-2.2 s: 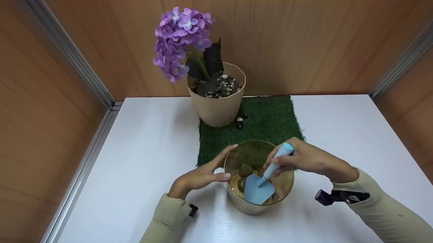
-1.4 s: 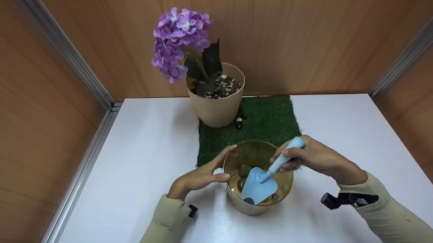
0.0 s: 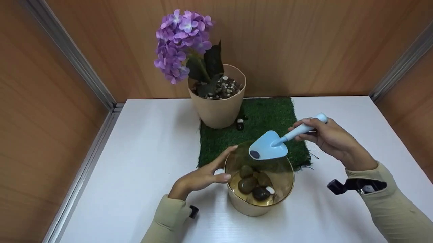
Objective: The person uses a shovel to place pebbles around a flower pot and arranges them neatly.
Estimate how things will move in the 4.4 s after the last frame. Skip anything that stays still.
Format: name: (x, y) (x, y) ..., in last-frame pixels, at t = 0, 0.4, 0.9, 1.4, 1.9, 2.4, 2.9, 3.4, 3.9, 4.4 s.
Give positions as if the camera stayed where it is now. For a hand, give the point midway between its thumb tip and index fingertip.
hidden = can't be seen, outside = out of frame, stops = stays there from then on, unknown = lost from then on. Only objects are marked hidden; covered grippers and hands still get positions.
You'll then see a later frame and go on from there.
light blue shovel: (282, 140) (287, 123) (282, 122) (276, 123) (270, 123) (267, 122) (268, 120) (277, 121) (286, 120) (296, 121)
small black pebble: (254, 155) (259, 130) (257, 124) (253, 124) (249, 124) stops
right hand: (297, 124) (303, 111) (296, 113) (287, 115) (279, 116) (275, 117) (273, 117) (285, 117) (300, 117) (314, 119)

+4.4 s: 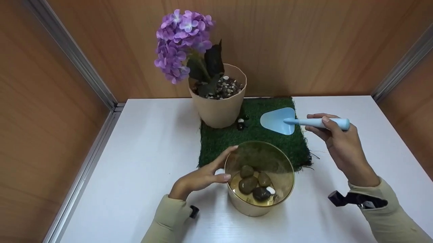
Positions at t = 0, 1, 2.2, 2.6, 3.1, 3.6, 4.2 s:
light blue shovel: (296, 122) (280, 152) (263, 174) (258, 174) (255, 174) (256, 177) (255, 183)
large oval brown pebble: (248, 185) (248, 185) (248, 185) (248, 185) (242, 192) (245, 198) (247, 201)
right hand: (315, 119) (294, 151) (259, 176) (253, 180) (249, 177) stops

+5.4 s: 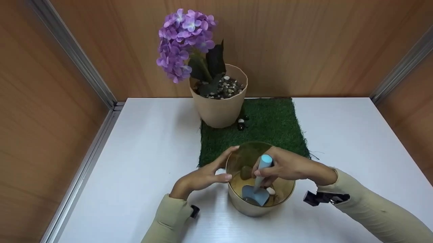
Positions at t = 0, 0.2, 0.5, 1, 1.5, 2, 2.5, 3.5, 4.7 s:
light blue shovel: (258, 184) (258, 183) (258, 183) (260, 182) (262, 181) (265, 178) (267, 176) (272, 174) (275, 175)
right hand: (251, 176) (251, 175) (252, 176) (254, 175) (257, 173) (262, 167) (268, 162) (277, 157) (285, 158)

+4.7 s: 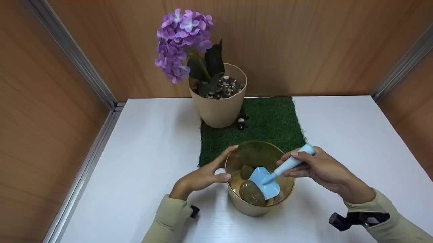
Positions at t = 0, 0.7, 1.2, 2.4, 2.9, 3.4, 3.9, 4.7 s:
light blue shovel: (275, 175) (277, 176) (279, 177) (289, 149) (294, 132) (293, 123) (279, 126) (257, 132)
large oval brown pebble: (252, 193) (256, 193) (258, 194) (266, 160) (270, 139) (269, 127) (258, 129) (237, 137)
right hand: (284, 157) (286, 158) (287, 158) (303, 133) (310, 118) (307, 111) (291, 116) (265, 121)

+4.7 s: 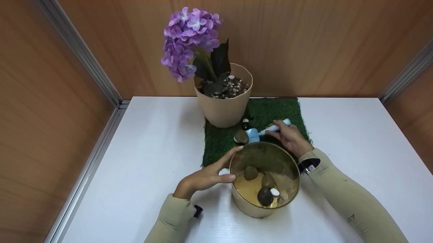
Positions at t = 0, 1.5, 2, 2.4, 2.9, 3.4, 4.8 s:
light blue shovel: (262, 133) (283, 125) (294, 143) (282, 164) (275, 171) (277, 171) (271, 183)
right hand: (270, 122) (297, 113) (311, 128) (291, 149) (277, 160) (273, 166) (262, 183)

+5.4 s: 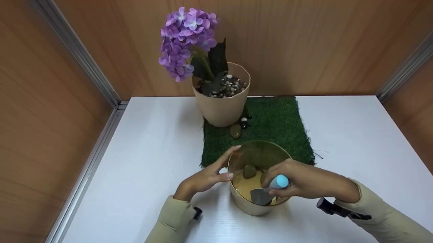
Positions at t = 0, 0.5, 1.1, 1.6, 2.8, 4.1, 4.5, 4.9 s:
light blue shovel: (269, 190) (268, 190) (270, 189) (269, 189) (268, 187) (269, 180) (273, 178) (277, 177)
right hand: (263, 194) (262, 195) (263, 193) (261, 193) (260, 188) (271, 164) (278, 160) (283, 160)

